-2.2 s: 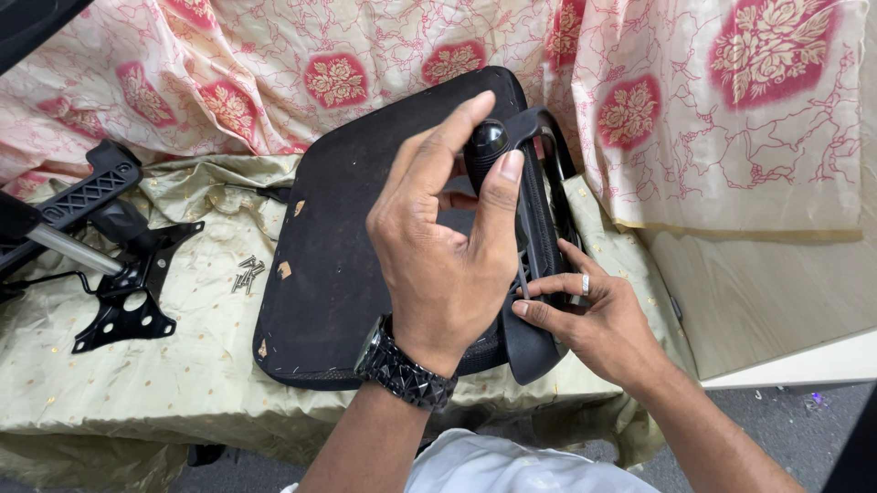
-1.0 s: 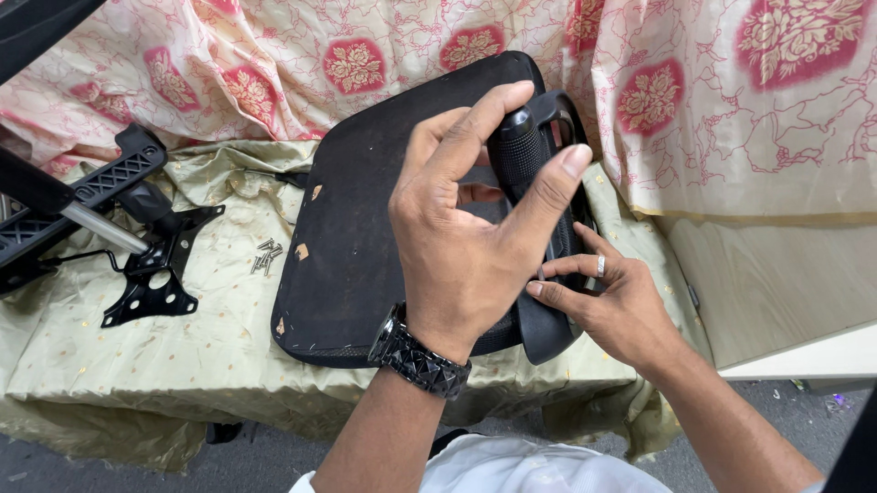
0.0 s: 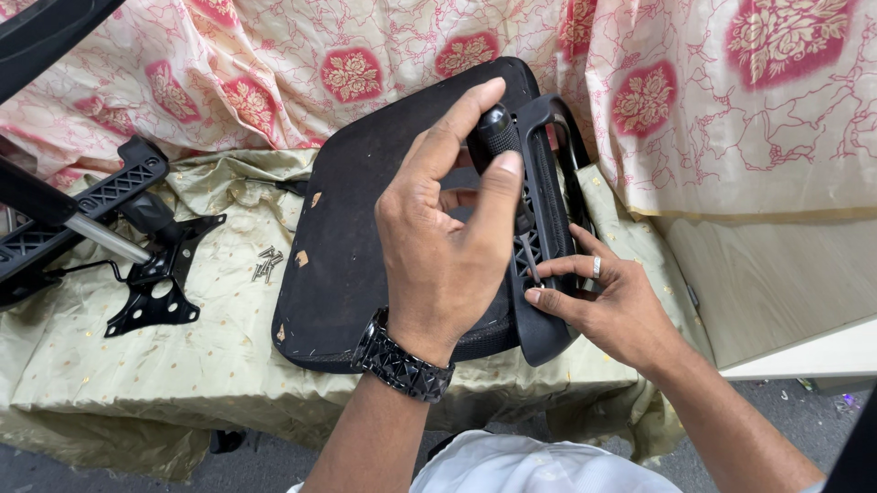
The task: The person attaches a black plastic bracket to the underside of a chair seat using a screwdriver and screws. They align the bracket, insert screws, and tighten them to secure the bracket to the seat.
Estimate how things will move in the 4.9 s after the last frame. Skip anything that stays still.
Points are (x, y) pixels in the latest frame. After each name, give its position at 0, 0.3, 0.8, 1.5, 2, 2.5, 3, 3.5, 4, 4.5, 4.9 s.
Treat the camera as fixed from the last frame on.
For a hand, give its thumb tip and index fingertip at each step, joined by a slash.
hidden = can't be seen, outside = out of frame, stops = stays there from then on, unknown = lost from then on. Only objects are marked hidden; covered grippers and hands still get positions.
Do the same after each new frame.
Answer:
black-handled screwdriver: (511, 192) (510, 201) (494, 212) (470, 223) (470, 230) (494, 215) (485, 208) (492, 216) (498, 213) (515, 199) (489, 208)
silver screw: (540, 285) (539, 285) (540, 286) (530, 290) (521, 296) (522, 298) (531, 292) (535, 292) (539, 288) stops
left hand: (512, 153)/(499, 76) (520, 144)/(495, 99) (484, 167)/(461, 123) (470, 180)/(425, 133) (466, 192)/(424, 141) (497, 165)/(476, 114) (484, 143)/(454, 103) (478, 175)/(470, 122) (500, 156)/(473, 100) (541, 185)/(493, 105) (509, 182)/(458, 109)
right hand: (536, 300)/(539, 276) (535, 299)/(538, 272) (554, 296)/(565, 216) (532, 236)/(553, 240) (532, 235)/(542, 245) (536, 240)/(547, 241) (530, 241)/(543, 243) (535, 241)/(550, 240) (529, 237)/(547, 248) (524, 234)/(529, 254) (524, 234)/(529, 253)

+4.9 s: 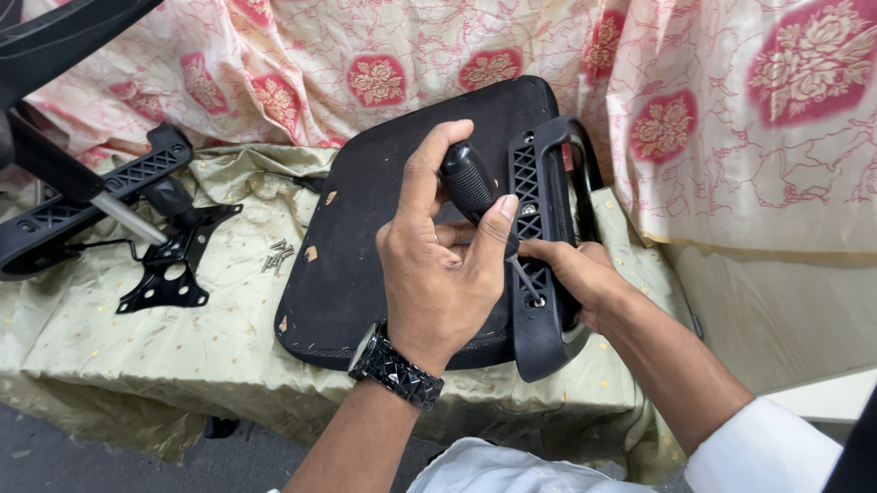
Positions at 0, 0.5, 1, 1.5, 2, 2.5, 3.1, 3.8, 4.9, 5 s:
black-handled screwdriver: (489, 219) (491, 222) (495, 215) (486, 220) (484, 231) (492, 228) (492, 233) (495, 228) (495, 219) (466, 191)
left hand: (510, 196)/(466, 121) (509, 207)/(475, 128) (495, 181)/(491, 139) (469, 177)/(490, 162) (432, 109)/(470, 154) (469, 105)/(471, 174) (463, 89)/(485, 131) (510, 124)/(486, 172) (491, 129)/(490, 156) (420, 96)/(432, 123)

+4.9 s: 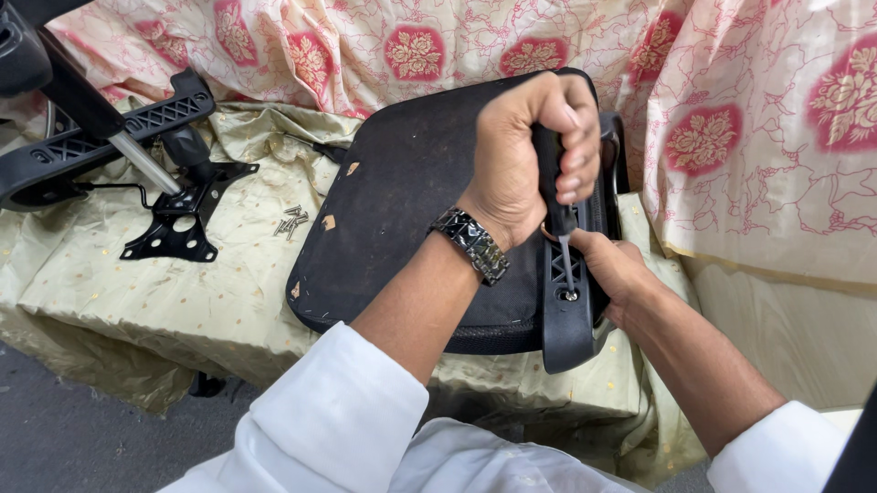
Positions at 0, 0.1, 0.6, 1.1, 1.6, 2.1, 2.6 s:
black-handled screwdriver: (556, 203) (533, 170) (285, 226) (276, 278) (294, 232) (299, 221) (313, 185)
black chair seat: (441, 215) (441, 215) (438, 211) (424, 200) (439, 204) (442, 205) (412, 195)
black plastic armrest bracket: (575, 236) (571, 235) (554, 225) (544, 190) (557, 202) (551, 197) (518, 195)
silver screw: (570, 294) (567, 295) (571, 293) (577, 291) (585, 289) (578, 274) (527, 257)
left hand: (569, 110)/(564, 137) (503, 64)/(512, 94) (273, 142)/(262, 150) (290, 234)/(279, 233) (298, 237)/(291, 228) (310, 235)/(295, 228) (325, 192)/(319, 197)
right hand: (563, 233)/(559, 252) (550, 233)/(554, 255) (537, 219)/(595, 213) (489, 233)/(532, 202) (482, 241)/(527, 203) (471, 239)/(512, 205) (408, 217)/(434, 203)

